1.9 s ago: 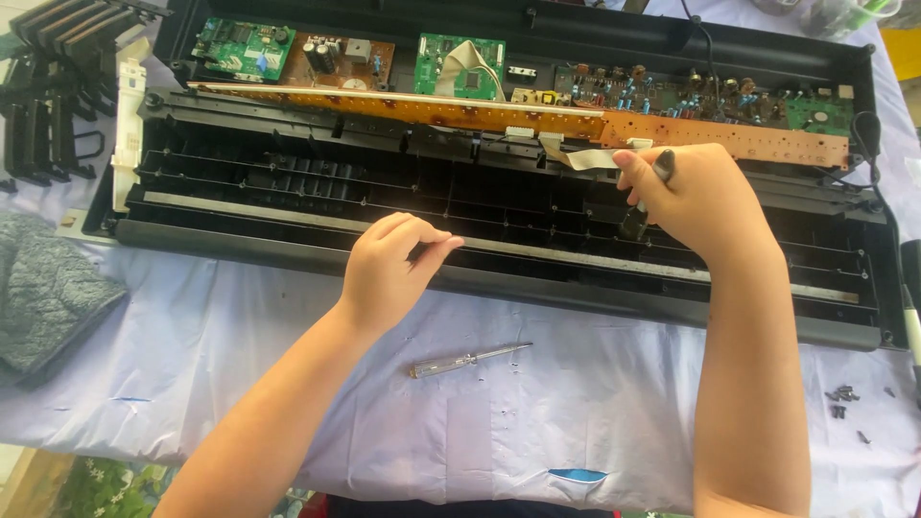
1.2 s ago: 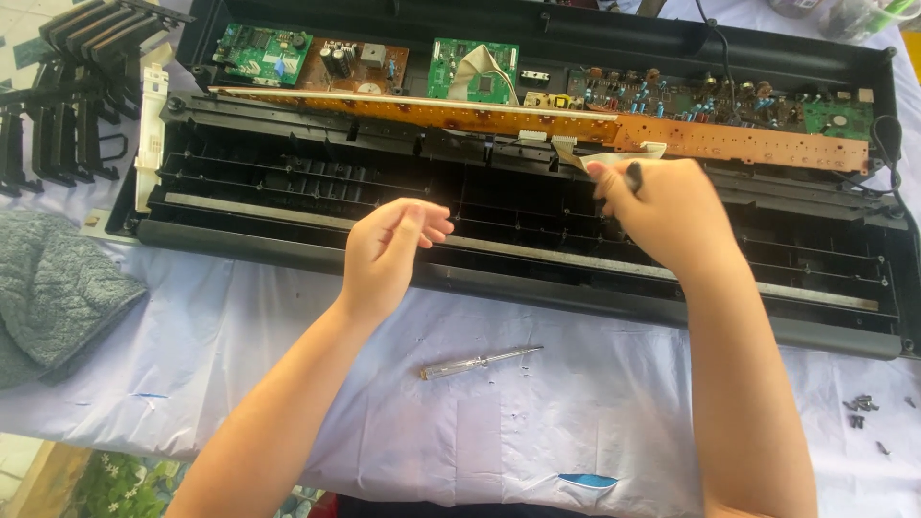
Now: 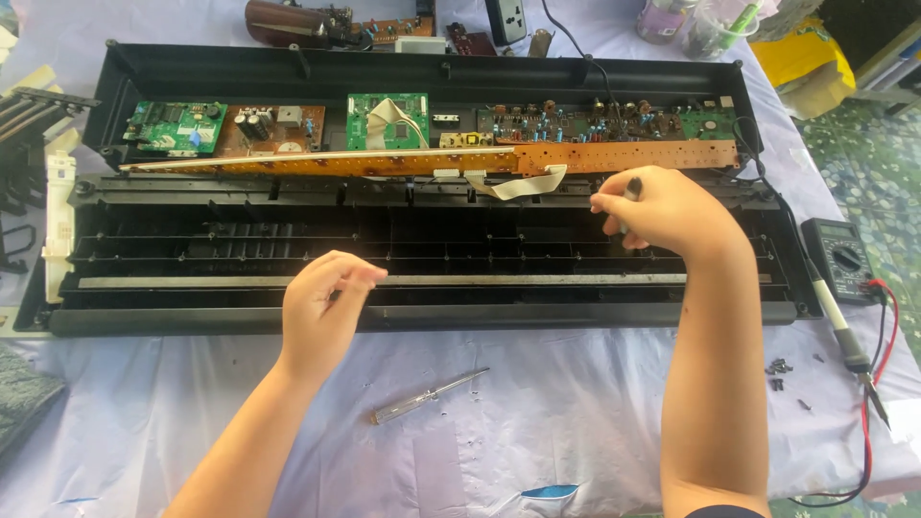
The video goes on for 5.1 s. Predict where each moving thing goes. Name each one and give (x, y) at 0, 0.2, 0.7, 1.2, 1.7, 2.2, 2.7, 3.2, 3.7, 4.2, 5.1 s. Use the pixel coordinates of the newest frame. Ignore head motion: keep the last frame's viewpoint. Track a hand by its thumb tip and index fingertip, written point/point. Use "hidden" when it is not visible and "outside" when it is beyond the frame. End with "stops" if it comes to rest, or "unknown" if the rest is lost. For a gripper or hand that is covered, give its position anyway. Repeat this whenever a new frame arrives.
black-handled paintbrush: (626, 213) (619, 216) (631, 210) (638, 235) (668, 227) (677, 229) (660, 213) (699, 203) (690, 205) (690, 196) (707, 227)
left hand: (373, 265)/(385, 275) (365, 262)/(378, 254) (364, 263)/(377, 257) (358, 263)/(374, 262) (360, 264)/(377, 265) (362, 265)/(379, 267) (364, 265)/(380, 268) (367, 265)/(383, 265) (367, 267)/(384, 265) (365, 266)/(383, 267) (404, 289)/(407, 295)
right hand: (599, 200)/(600, 201) (590, 202)/(585, 206) (605, 188)/(596, 195) (607, 211)/(588, 232) (674, 209)/(654, 224) (655, 196)/(643, 213) (640, 178)/(619, 200) (689, 158)/(671, 177) (667, 166)/(674, 184) (657, 177)/(700, 172) (688, 211)/(701, 225)

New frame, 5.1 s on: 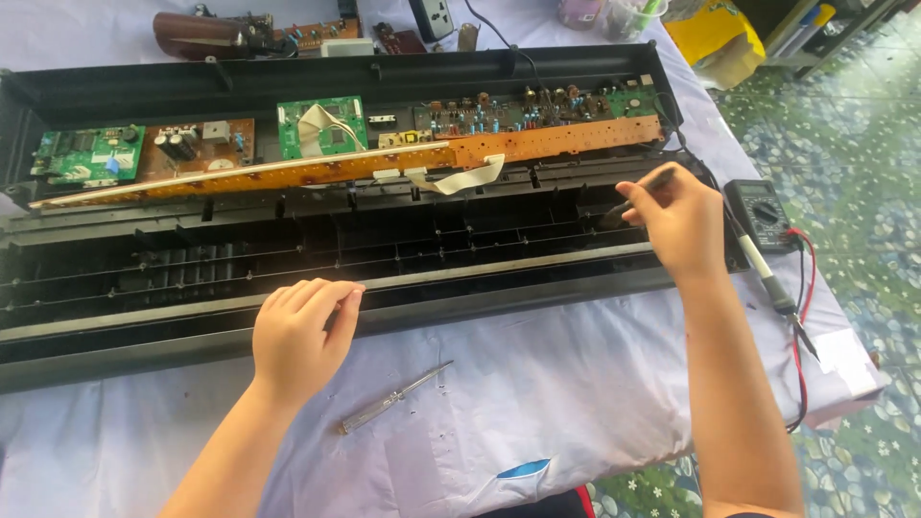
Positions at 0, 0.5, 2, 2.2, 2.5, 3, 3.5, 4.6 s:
black-handled paintbrush: (638, 199) (673, 218) (654, 181) (645, 186) (640, 192) (638, 193) (708, 189) (739, 189)
left hand: (355, 294)/(359, 299) (381, 305)/(381, 309) (382, 309)/(384, 311) stops
right hand: (619, 186)/(632, 197) (700, 188)/(687, 205) (644, 170)/(655, 171) (633, 174)/(646, 170) (638, 177)/(649, 184) (632, 182)/(641, 182) (710, 175)/(719, 157) (752, 169)/(750, 177)

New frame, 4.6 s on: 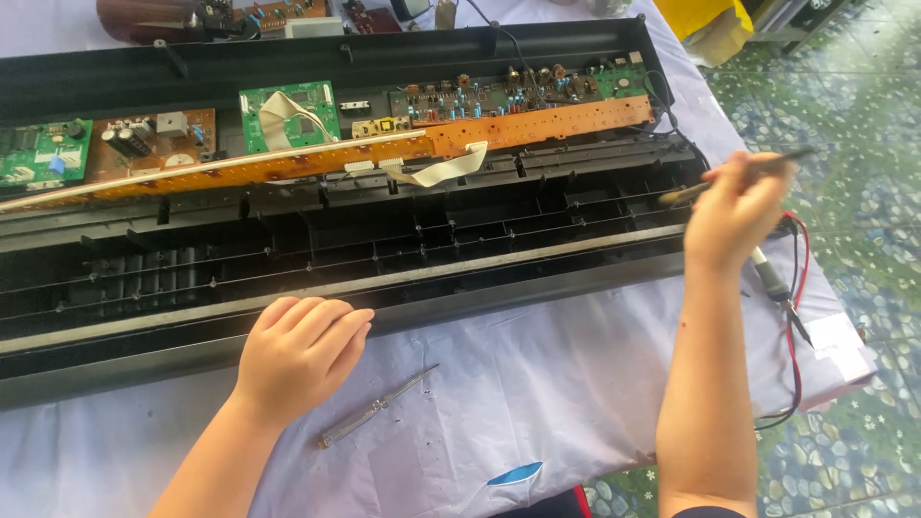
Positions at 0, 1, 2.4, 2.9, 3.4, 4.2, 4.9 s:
black-handled paintbrush: (734, 176) (771, 168) (682, 163) (672, 176) (645, 187) (599, 188) (567, 202)
right hand: (747, 154)/(745, 162) (808, 158)/(791, 164) (695, 153)/(681, 152) (706, 156)/(690, 149) (651, 167)/(638, 161) (608, 175)/(582, 173) (555, 195)/(544, 183)

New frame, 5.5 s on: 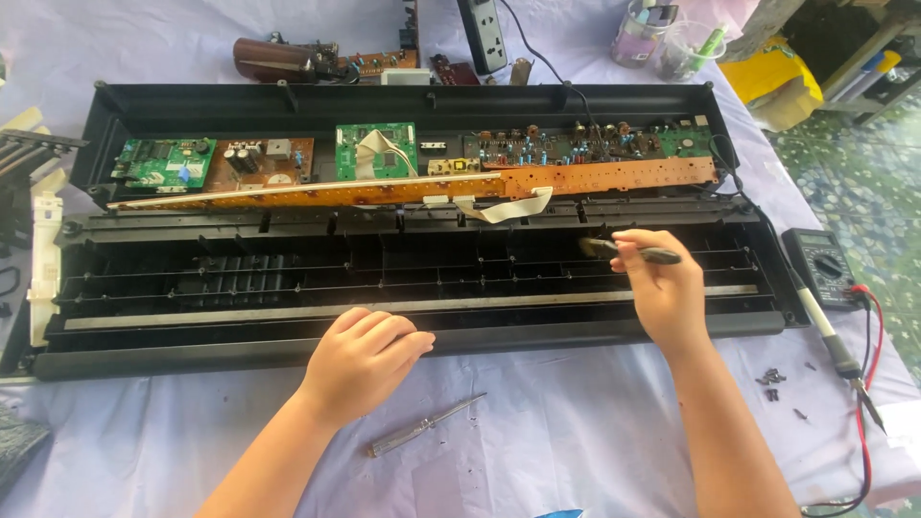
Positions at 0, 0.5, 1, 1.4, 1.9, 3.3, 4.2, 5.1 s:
black-handled paintbrush: (629, 252) (618, 255) (569, 249) (559, 253) (559, 249) (563, 242) (526, 252) (335, 240)
left hand: (418, 339)/(420, 345) (422, 339)/(414, 346) (402, 320)/(420, 316) (403, 325)/(418, 323) (436, 356)/(465, 346) (427, 352)/(456, 339) (438, 349)/(455, 336) (438, 356)/(443, 344)
right hand: (624, 243)/(618, 241) (611, 250)/(607, 242) (575, 241)/(571, 219) (566, 237)/(556, 226) (562, 237)/(553, 214) (589, 231)/(576, 225) (544, 246)/(529, 250) (320, 239)/(309, 242)

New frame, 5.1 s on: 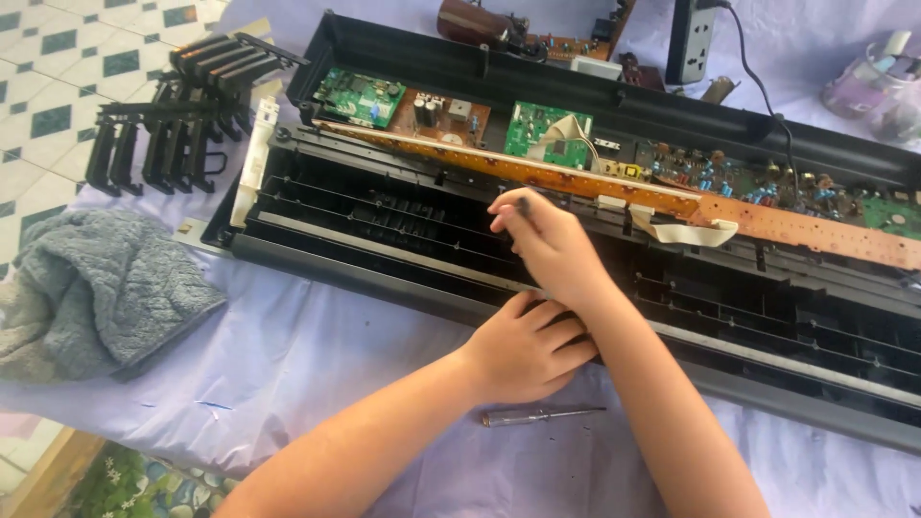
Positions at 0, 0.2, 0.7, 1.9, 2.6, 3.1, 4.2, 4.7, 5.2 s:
black-handled paintbrush: (518, 213) (546, 203) (437, 178) (345, 133) (336, 138) (343, 156) (840, 345) outside outside
left hand: (580, 356)/(590, 346) (579, 353)/(592, 344) (583, 355)/(585, 338) (551, 353)/(541, 353) (471, 362)/(464, 362) (552, 350)/(540, 351) (572, 350)/(599, 346) (589, 363)/(605, 350) (588, 359)/(608, 351)
right hand: (506, 208)/(492, 208) (555, 184)/(535, 185) (432, 167)/(432, 151) (343, 110)/(340, 112) (347, 112)/(334, 106) (348, 121)/(336, 118) (868, 340)/(852, 344) outside outside

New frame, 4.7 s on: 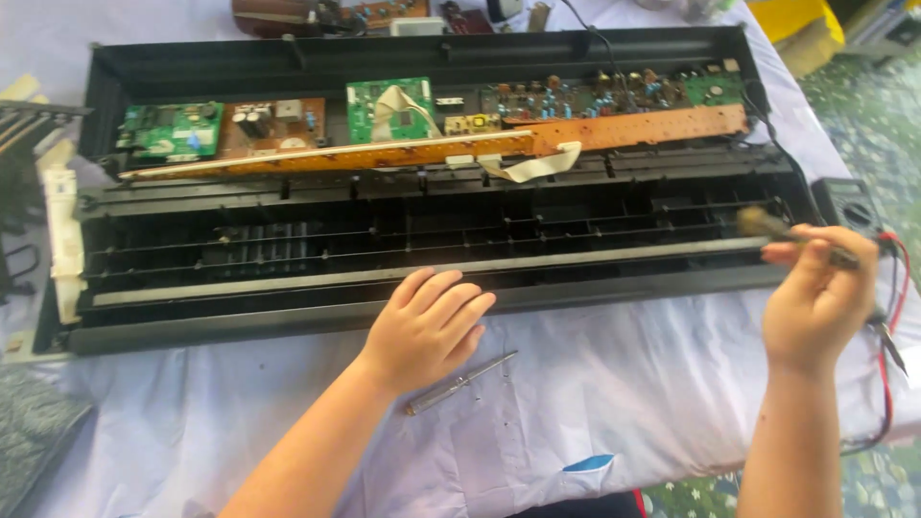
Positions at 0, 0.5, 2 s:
black-handled paintbrush: (797, 240) outside (793, 363)
right hand: (827, 243)/(814, 239) outside (834, 394)/(836, 402)

